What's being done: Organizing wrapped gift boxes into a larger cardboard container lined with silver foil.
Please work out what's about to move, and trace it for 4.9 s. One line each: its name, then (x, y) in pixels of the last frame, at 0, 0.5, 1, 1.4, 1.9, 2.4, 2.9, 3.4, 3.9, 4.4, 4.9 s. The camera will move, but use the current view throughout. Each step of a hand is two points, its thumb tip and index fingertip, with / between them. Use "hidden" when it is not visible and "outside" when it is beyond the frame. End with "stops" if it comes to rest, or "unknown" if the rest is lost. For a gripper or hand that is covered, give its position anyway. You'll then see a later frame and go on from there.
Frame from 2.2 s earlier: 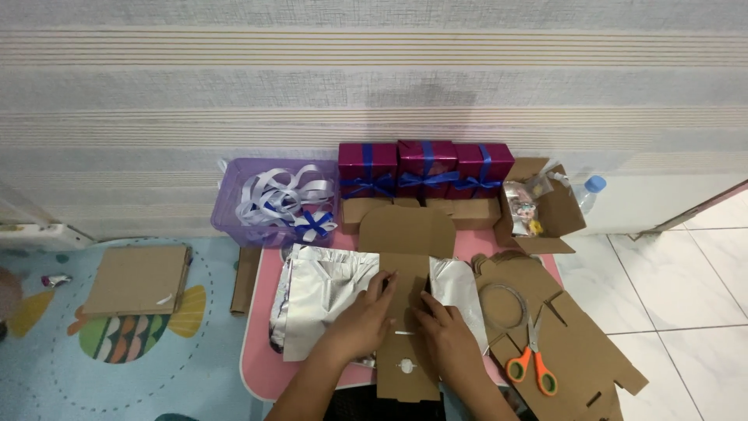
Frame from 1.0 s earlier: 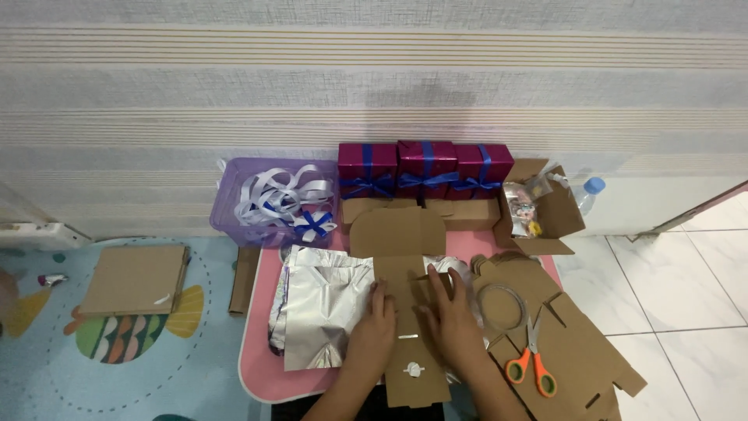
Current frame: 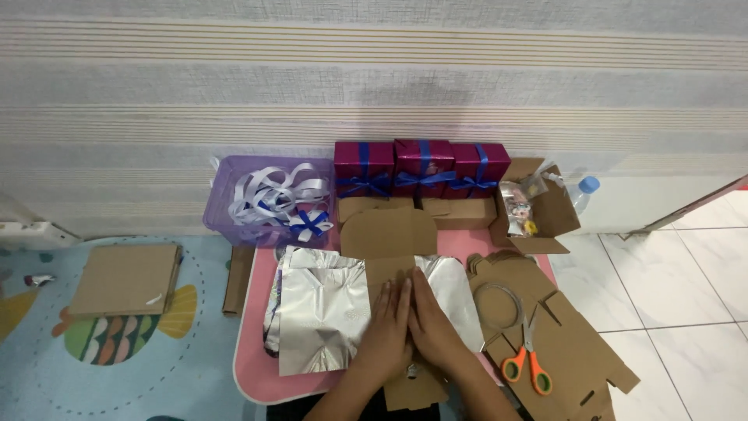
left hand: (410, 331)/(404, 285) (394, 322)/(402, 284) (402, 325)/(419, 301) (396, 327)/(400, 283) (400, 320)/(397, 289) (391, 328)/(399, 296) (392, 319)/(392, 301) (393, 328)/(392, 305) (379, 327)/(379, 302) (363, 345)/(378, 327) (368, 351)/(376, 329)
right hand: (408, 310)/(415, 272) (428, 313)/(424, 282) (426, 340)/(423, 284) (406, 341)/(405, 300) (408, 340)/(404, 306) (401, 335)/(403, 310) (403, 335)/(405, 309) (403, 335)/(401, 313) (425, 332)/(417, 306) (432, 345)/(418, 325) (435, 368)/(419, 328)

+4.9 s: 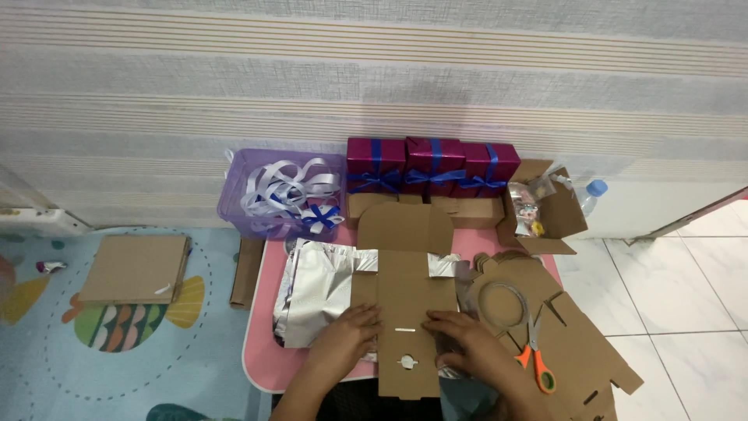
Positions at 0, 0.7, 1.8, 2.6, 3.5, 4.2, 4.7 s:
left hand: (373, 347)/(381, 326) (370, 334)/(380, 280) (373, 331)/(383, 302) (361, 333)/(384, 297) (389, 331)/(392, 304) (396, 322)/(392, 304) (382, 256)/(365, 229)
right hand: (440, 367)/(425, 327) (436, 322)/(440, 294) (412, 329)/(419, 288) (426, 352)/(417, 330) (417, 339)/(415, 315) (419, 337)/(413, 311) (462, 249)/(469, 221)

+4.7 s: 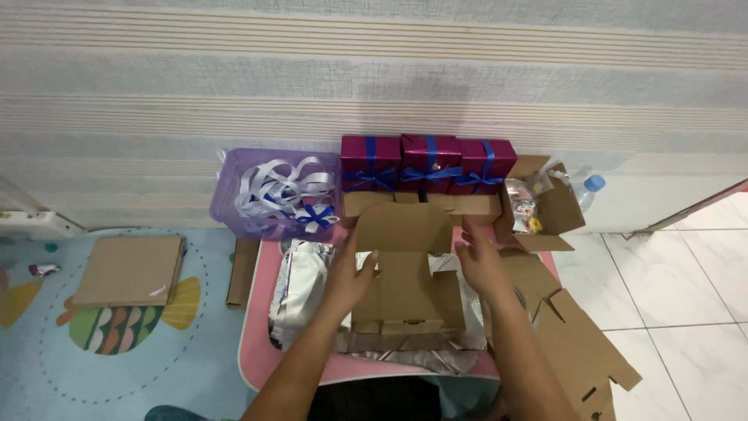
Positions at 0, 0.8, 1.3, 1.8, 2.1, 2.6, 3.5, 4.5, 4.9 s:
left hand: (379, 253)/(361, 226) (382, 234)/(383, 226) (386, 232)/(379, 224) (388, 234)/(380, 230) (390, 236)/(382, 231) (376, 237)/(365, 212) (378, 342)/(371, 344) (359, 332)/(357, 310) (374, 337)/(370, 305)
right hand: (458, 244)/(465, 217) (433, 228)/(436, 216) (423, 224)/(433, 213) (434, 206)/(424, 201) (415, 223)/(411, 215) (432, 217)/(430, 193) (422, 339)/(422, 325) (450, 329)/(451, 317) (446, 324)/(444, 311)

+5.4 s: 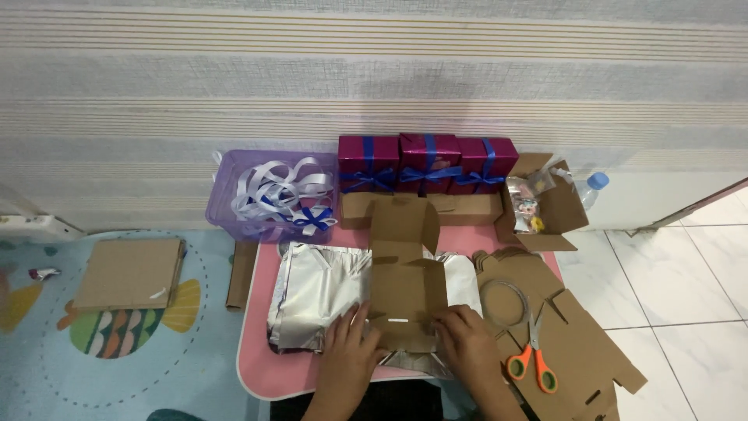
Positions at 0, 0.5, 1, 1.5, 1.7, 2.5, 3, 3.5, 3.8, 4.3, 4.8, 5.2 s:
left hand: (385, 351)/(377, 334) (383, 340)/(380, 305) (387, 324)/(379, 311) (389, 319)/(378, 303) (390, 316)/(376, 303) (394, 332)/(374, 295) (394, 330)/(392, 296) (396, 334)/(388, 292) (399, 343)/(410, 300) (405, 341)/(398, 299) (421, 339)/(418, 300) (420, 338)/(418, 299)
right hand: (438, 328)/(435, 317) (441, 336)/(428, 319) (425, 326)/(438, 296) (426, 316)/(436, 283) (425, 313)/(428, 285) (396, 327)/(397, 307) (398, 324)/(397, 305) (434, 344)/(456, 291) (431, 348)/(421, 303) (425, 346)/(421, 301) (494, 297)/(481, 256) (549, 193)/(547, 172)

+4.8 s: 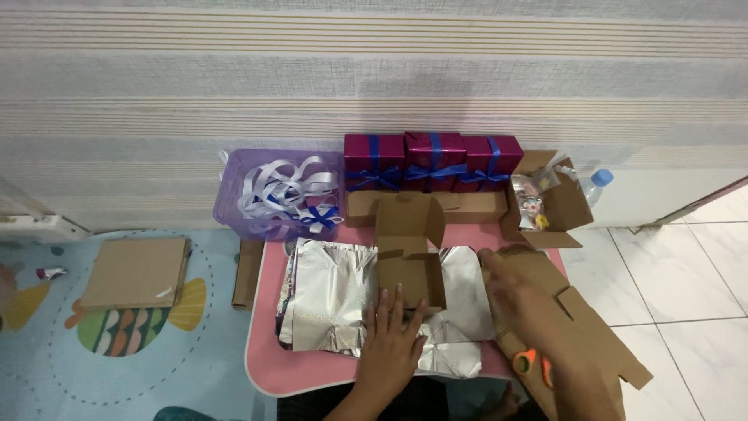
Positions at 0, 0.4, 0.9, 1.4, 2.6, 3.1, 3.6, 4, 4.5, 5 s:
clear packet with blue and yellow trinket: (546, 179) (546, 179) (544, 178) (556, 171) (399, 288) (395, 288) (395, 282) stops
clear packet with yellow-orange ring toy: (541, 221) (541, 221) (541, 221) (541, 221) (541, 221) (541, 221) (541, 221) (541, 221) (552, 211) (562, 201)
right hand: (499, 297)/(486, 256) (553, 193)/(551, 173) (553, 193)/(549, 171) (571, 169)/(570, 165) (393, 276)/(392, 277) (391, 275)/(388, 271) (412, 266)/(409, 260) (544, 210)/(542, 199) (531, 216)/(541, 212) (564, 210)/(570, 180)

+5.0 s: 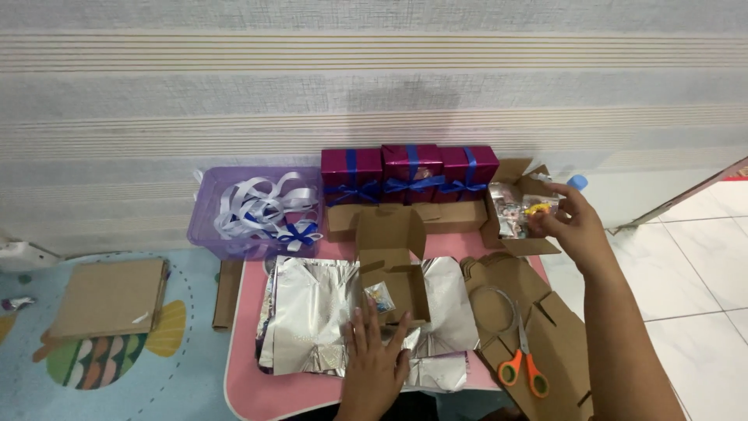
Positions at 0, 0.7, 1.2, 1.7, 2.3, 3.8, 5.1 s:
clear packet with yellow-orange ring toy: (538, 209) (413, 290) (404, 289) (404, 285) (400, 294) stops
left hand: (406, 354)/(405, 312) (404, 353)/(403, 312) (405, 353)/(402, 313) (406, 353)/(404, 312) (406, 353)/(395, 314) (375, 301)/(360, 272) (397, 323)/(368, 312)
right hand: (541, 218)/(545, 188) (421, 301)/(421, 267) (418, 301)/(419, 284) (418, 293)/(412, 275) (425, 288)/(421, 261) (419, 289)/(423, 262) (428, 252)/(427, 243)

